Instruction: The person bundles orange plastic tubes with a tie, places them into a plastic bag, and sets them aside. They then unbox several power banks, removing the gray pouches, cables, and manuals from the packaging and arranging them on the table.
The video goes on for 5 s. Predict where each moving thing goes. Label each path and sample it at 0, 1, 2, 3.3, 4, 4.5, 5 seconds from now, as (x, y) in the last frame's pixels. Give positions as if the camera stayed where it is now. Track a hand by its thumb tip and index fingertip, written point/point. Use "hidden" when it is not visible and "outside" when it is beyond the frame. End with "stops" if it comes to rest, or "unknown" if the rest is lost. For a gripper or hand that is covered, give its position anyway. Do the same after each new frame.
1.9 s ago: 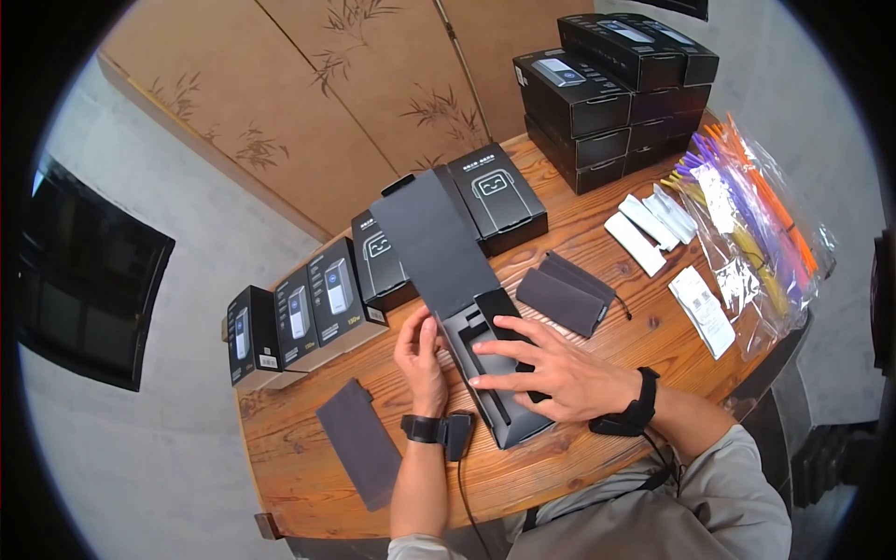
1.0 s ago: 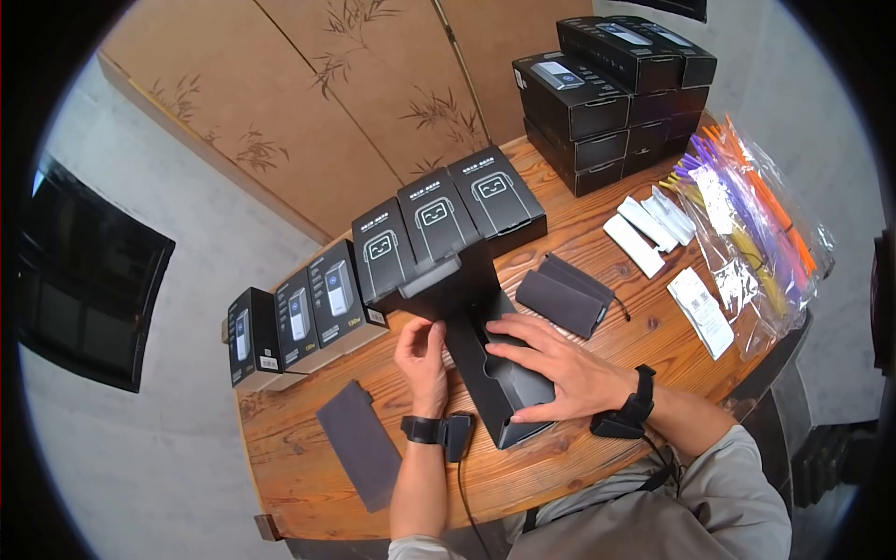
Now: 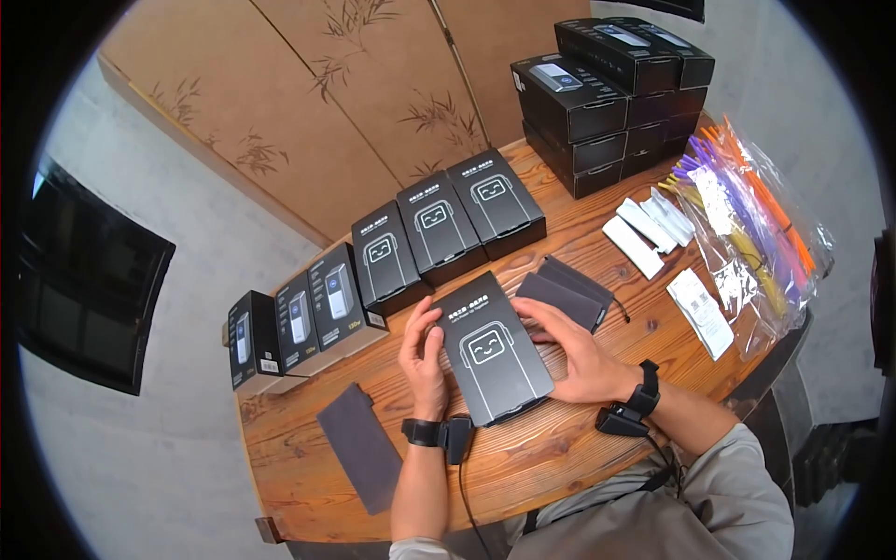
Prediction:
black box with smiley drawing: (490, 351) (489, 349) (489, 351) (477, 357) (495, 320) (398, 238) (366, 238)
left hand: (436, 328)/(437, 312) (440, 329)/(437, 309) (442, 332)/(419, 299) (428, 331)/(412, 304) (422, 323)/(428, 308) (446, 326)/(450, 315) (448, 326)/(453, 317)
right hand: (529, 387)/(516, 307) (534, 409)/(513, 396) (535, 406)/(525, 397) (528, 383)/(517, 312) (538, 332)/(526, 292) (421, 239)/(439, 224) (377, 236)/(398, 225)

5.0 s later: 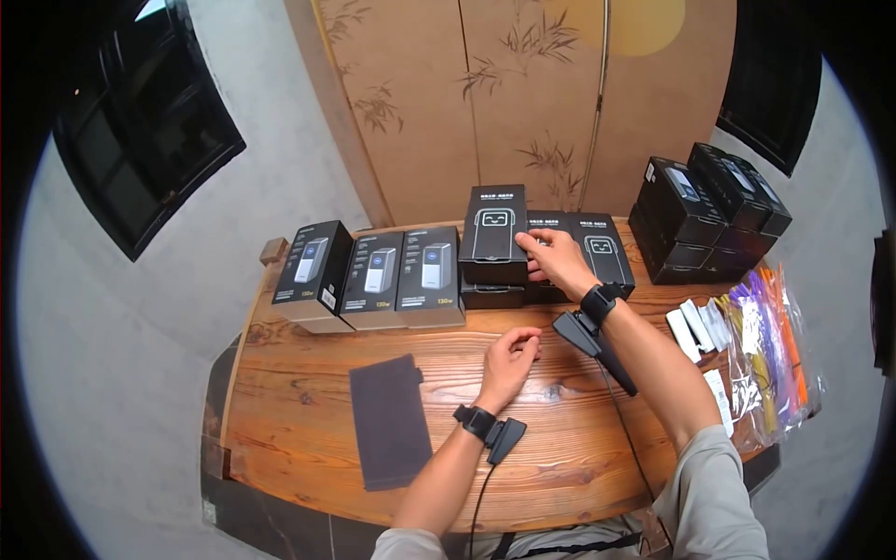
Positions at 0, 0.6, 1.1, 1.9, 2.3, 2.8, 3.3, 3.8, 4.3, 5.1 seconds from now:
gray drawstring pouch: hidden hidden (612, 349) (594, 357) (612, 338) (604, 344) (596, 370) (584, 395) (581, 397) (586, 391)
left hand: (535, 339)/(539, 333) (536, 339)/(539, 334) (537, 340)/(540, 335) (554, 361)/(556, 354) (560, 362)/(560, 340) (551, 351)/(553, 348) (548, 368)/(555, 367) (567, 369)/(570, 343) (568, 378)/(573, 363) (573, 386)/(574, 373)
right hand: (518, 236)/(526, 237) (564, 292)/(564, 272) (623, 384)/(625, 344) (615, 355)/(607, 337) (633, 336)/(632, 319) (639, 335)/(630, 316) (627, 344)/(626, 324) (614, 374)/(605, 357) (608, 381)/(598, 356) (621, 361)/(601, 356)

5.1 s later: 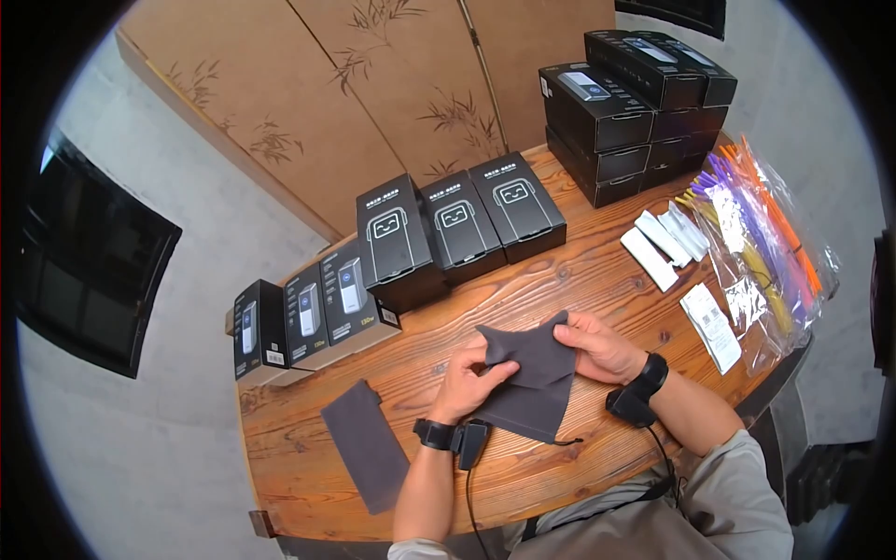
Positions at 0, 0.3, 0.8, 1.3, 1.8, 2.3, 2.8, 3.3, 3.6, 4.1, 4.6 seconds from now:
gray drawstring pouch: (526, 375) (522, 369) (525, 340) (529, 337) (545, 316) (534, 320) (511, 322) (508, 316) (511, 319) (520, 321) (521, 325)
coiled black cable: hidden hidden hidden hidden (521, 379) (521, 379) (535, 375) (553, 358) (595, 257) (621, 242) (645, 248)
left hand: (516, 369)/(516, 352) (505, 356)/(508, 349) (501, 351)/(503, 341) (505, 357)/(508, 347) (515, 363)/(517, 348) (492, 342)/(502, 340) (452, 325)/(463, 319) (449, 325)/(460, 318) (453, 324)/(464, 320) (458, 326)/(467, 322) (464, 329)/(465, 315)
right hand: (559, 329)/(536, 327) (541, 349)/(529, 341) (543, 342)/(532, 338) (551, 335)/(536, 321) (571, 303)/(549, 291) (566, 312)/(550, 300) (555, 385)/(529, 363) (571, 355)/(555, 342) (611, 258)/(600, 251) (627, 249)/(627, 235) (662, 254)/(655, 240)

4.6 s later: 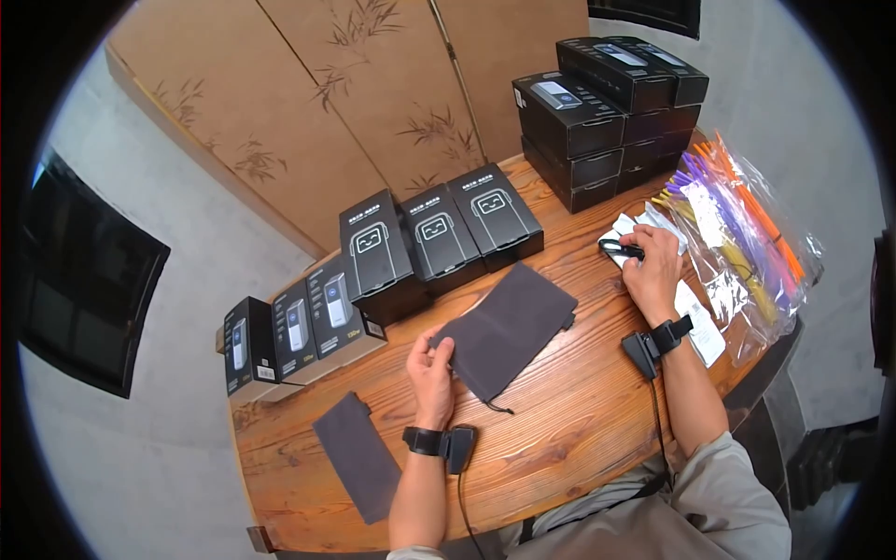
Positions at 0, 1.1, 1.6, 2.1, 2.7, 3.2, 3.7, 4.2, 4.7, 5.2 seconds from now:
gray drawstring pouch: (503, 330) (525, 333) (534, 341) (425, 444) (422, 450) (364, 466) (347, 464) (340, 452) stops
gray drawstring pouch: (357, 456) (357, 456) (357, 456) (357, 456) (357, 456) (357, 456) (357, 456) (357, 456) (395, 468) (387, 465)
left hand: (447, 337)/(448, 324) (475, 347)/(470, 326) (485, 355)/(488, 341) (385, 451)/(377, 430) (379, 444)/(380, 432) (331, 474)/(331, 459) (329, 477)/(319, 464) (305, 459)/(304, 447) (326, 470)/(302, 450) (329, 480)/(308, 461)
right hand: (639, 254)/(630, 241) (559, 291)/(547, 286) (559, 291)/(549, 284) (549, 314)/(537, 301) (548, 317)/(541, 310) stops

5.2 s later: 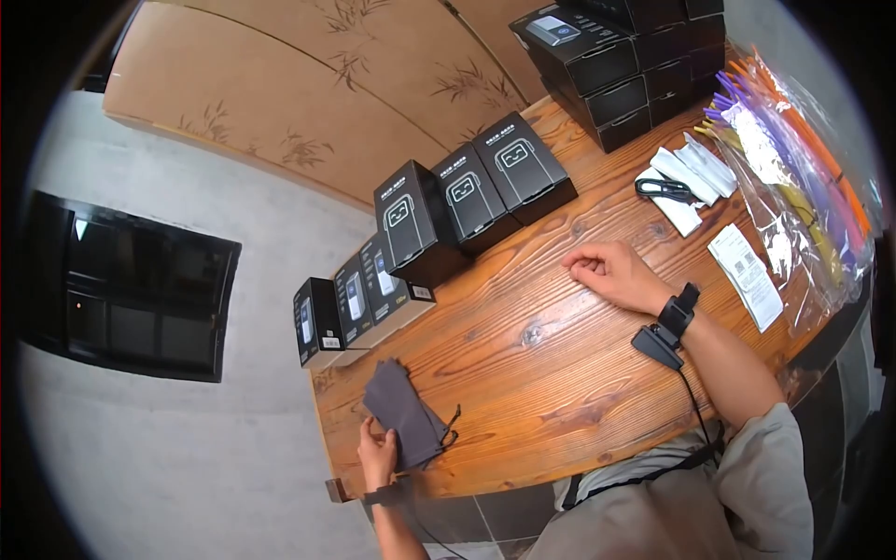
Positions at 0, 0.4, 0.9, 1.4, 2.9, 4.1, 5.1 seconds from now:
gray drawstring pouch: (403, 413) (405, 421) (407, 422) (425, 406) (432, 406) (405, 394) (412, 418)
gray drawstring pouch: (421, 421) (420, 428) (423, 428) (441, 413) (447, 399) hidden (419, 412)
left hand: (390, 433)/(372, 417) (384, 441)/(367, 425) (391, 437)/(370, 423) (406, 417)/(384, 394) (404, 422)/(393, 408) (451, 419)/(438, 400) (478, 314)/(481, 302)

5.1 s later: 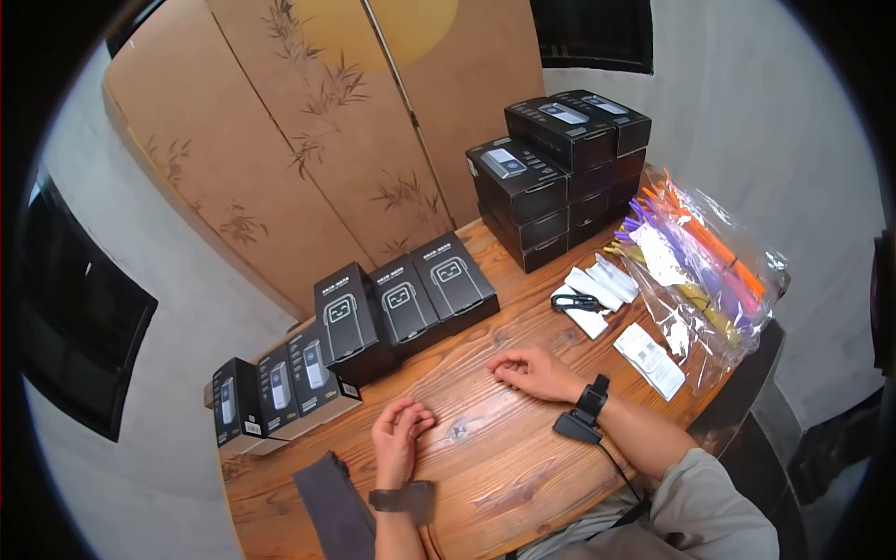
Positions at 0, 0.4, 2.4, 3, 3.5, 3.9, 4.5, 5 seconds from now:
black power bank retail box: (560, 130) (560, 130) (553, 129) (550, 129) (552, 132) (530, 274) (479, 400) (462, 410)
right hand: (499, 374)/(493, 367) (498, 372)/(491, 367) (581, 166)/(577, 136) (549, 156)/(581, 112) (555, 149)/(571, 117) (584, 341)/(575, 287) (519, 458)/(506, 428) (480, 414)/(466, 378)

